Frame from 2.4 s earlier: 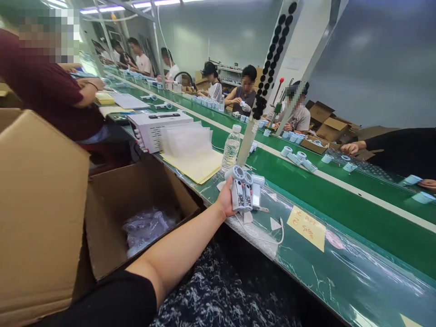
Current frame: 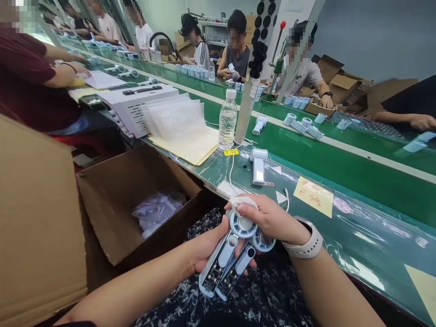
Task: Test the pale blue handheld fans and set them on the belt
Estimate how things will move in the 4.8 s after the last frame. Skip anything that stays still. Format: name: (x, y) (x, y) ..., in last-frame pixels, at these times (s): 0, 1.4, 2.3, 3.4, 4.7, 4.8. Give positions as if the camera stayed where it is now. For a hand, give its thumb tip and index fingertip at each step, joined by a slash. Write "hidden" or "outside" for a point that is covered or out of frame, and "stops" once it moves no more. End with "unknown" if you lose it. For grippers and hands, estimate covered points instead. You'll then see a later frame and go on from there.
pale blue handheld fan: (227, 249) (230, 246) (226, 231) (202, 192) (208, 193) (211, 197)
pale blue handheld fan: (244, 260) (250, 249) (245, 237) (224, 181) (232, 186) (234, 186)
small white wiping cloth: (244, 203) (253, 213) (272, 173) (277, 174) stops
white charging cable: (233, 184) (233, 184) (233, 184) (234, 235) (238, 237) (239, 237)
left hand: (228, 213)/(241, 255) (238, 218)/(246, 249) (222, 199)/(236, 236) (173, 181)/(215, 191) (181, 183)/(220, 199) (183, 188)/(223, 200)
right hand: (232, 212)/(226, 215) (246, 235)/(231, 218) (280, 162)/(284, 159) (233, 237)/(231, 248) (241, 226)/(236, 246) (245, 225)/(238, 245)

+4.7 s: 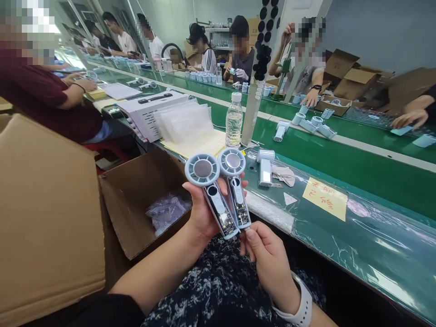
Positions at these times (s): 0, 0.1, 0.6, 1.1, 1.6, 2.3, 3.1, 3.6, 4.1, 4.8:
pale blue handheld fan: (213, 193) (215, 197) (216, 196) (270, 242) (232, 200) (240, 203) (239, 207) (242, 208) (245, 208) (248, 213)
pale blue handheld fan: (236, 185) (237, 186) (238, 185) (286, 203) (282, 211) (272, 211) (274, 222) (274, 221) (276, 220) (280, 224)
white charging cable: (243, 236) (244, 237) (248, 249) (261, 211) stops
left hand: (187, 183)/(224, 198) (189, 187)/(227, 199) (190, 188)/(231, 196) (251, 258)/(258, 212) (244, 223)/(246, 197) (247, 220)/(249, 200) (248, 214)/(247, 205) (252, 217)/(249, 212) (254, 225)/(251, 212) (248, 214)/(251, 207)
right hand: (246, 225)/(241, 245) (249, 225)/(243, 244) (247, 226)/(241, 243) (264, 225)/(254, 209) (278, 220)/(268, 212) (270, 222)/(266, 206) (270, 226)/(263, 217) (270, 223)/(265, 220) (273, 223)/(267, 221) (292, 214)/(269, 212)

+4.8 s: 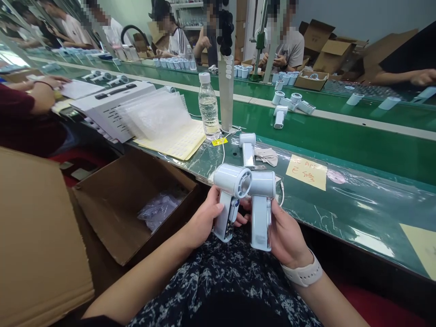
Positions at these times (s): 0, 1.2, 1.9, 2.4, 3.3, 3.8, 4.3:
pale blue handheld fan: (228, 200) (227, 207) (223, 207) (222, 207) (221, 201) (224, 205) (234, 206)
pale blue handheld fan: (262, 205) (270, 210) (257, 204) (256, 204) (261, 212) (268, 215) (266, 210)
left hand: (226, 201)/(232, 194) (243, 218)/(241, 206) (215, 190)/(238, 208) (212, 189)/(238, 207) (221, 193)/(235, 197) (223, 204)/(235, 209) (229, 203)/(241, 196)
right hand: (272, 194)/(252, 195) (281, 195)/(251, 197) (257, 207)/(251, 196) (255, 207)/(249, 196) (265, 201)/(250, 204) (277, 202)/(261, 203) (270, 196)/(262, 191)

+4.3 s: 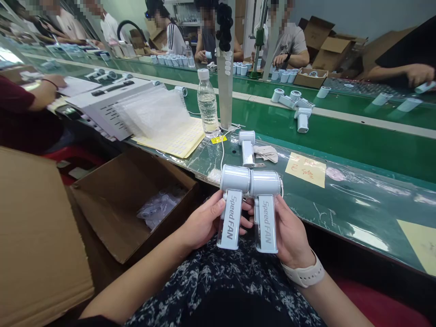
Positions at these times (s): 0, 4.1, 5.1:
pale blue handheld fan: (233, 203) (234, 210) (260, 230)
pale blue handheld fan: (265, 207) (255, 208) (237, 220)
left hand: (229, 201)/(241, 194) (239, 234)/(236, 174) (246, 245)/(251, 185)
right hand: (269, 193)/(262, 189) (257, 206)/(261, 171) (252, 244)/(232, 206)

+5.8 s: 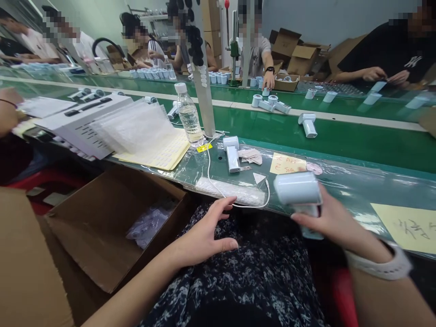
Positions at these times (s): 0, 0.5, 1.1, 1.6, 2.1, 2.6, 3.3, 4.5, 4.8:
pale blue handheld fan: (300, 198) (414, 175) stops
pale blue handheld fan: (310, 223) outside outside outside outside hidden hidden hidden hidden
pale blue handheld fan: (232, 153) (232, 153) (227, 147) (225, 152) (215, 178) (196, 172) (193, 180) (183, 184) (188, 188)
pale blue handheld fan: (308, 124) (308, 124) (312, 120) (284, 107) (234, 174) (210, 161) (205, 166) (197, 168) (199, 169)
white charging cable: (240, 205) (240, 205) (240, 205) (240, 205) (240, 205) (240, 206) (212, 227) (226, 229) (230, 200)
left hand: (242, 242)/(237, 197) (236, 186)/(241, 183) (230, 161)/(230, 162) (225, 162)/(219, 149) (211, 167)/(226, 174) (179, 164)/(205, 167) (167, 175)/(205, 182) (152, 175)/(195, 177) (182, 183)/(200, 178)
right hand: (287, 212)/(295, 173) (425, 182)/outside (298, 133)/(303, 131) (289, 128)/(283, 124) (238, 200)/(221, 194) (253, 184)/(253, 188) (216, 210)/(216, 227) (222, 215)/(224, 233) (247, 181)/(249, 166)

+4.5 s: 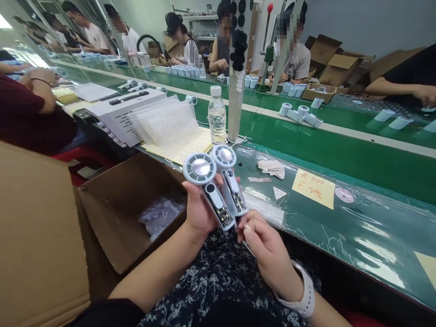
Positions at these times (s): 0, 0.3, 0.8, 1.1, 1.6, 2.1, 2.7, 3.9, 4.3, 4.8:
pale blue handheld fan: (210, 189) (214, 195) (236, 191) (239, 197) (242, 200) (236, 198) (241, 205) (234, 197) (237, 201) (240, 200)
pale blue handheld fan: (230, 178) (235, 182) (276, 202) (276, 206) (275, 206) (274, 210) (274, 211) (273, 209) (274, 212) (272, 215)
white charging cable: (247, 245) (290, 210) stops
left hand: (186, 177)/(221, 184) (212, 190)/(227, 187) (227, 184)/(242, 185) (246, 217)/(245, 194) (245, 220)/(246, 195) (242, 208)/(242, 195) (245, 215)/(246, 208) (243, 212)/(240, 194) (244, 217)/(241, 199) (245, 214)/(241, 204)
right hand: (245, 230)/(242, 249) (274, 198)/(276, 181) (270, 214)/(263, 207) (269, 222)/(261, 212) (266, 221)/(261, 212) (268, 215)/(261, 215) (267, 216)/(259, 217) (270, 223)/(258, 217) (270, 223)/(259, 215) (271, 226)/(260, 222)

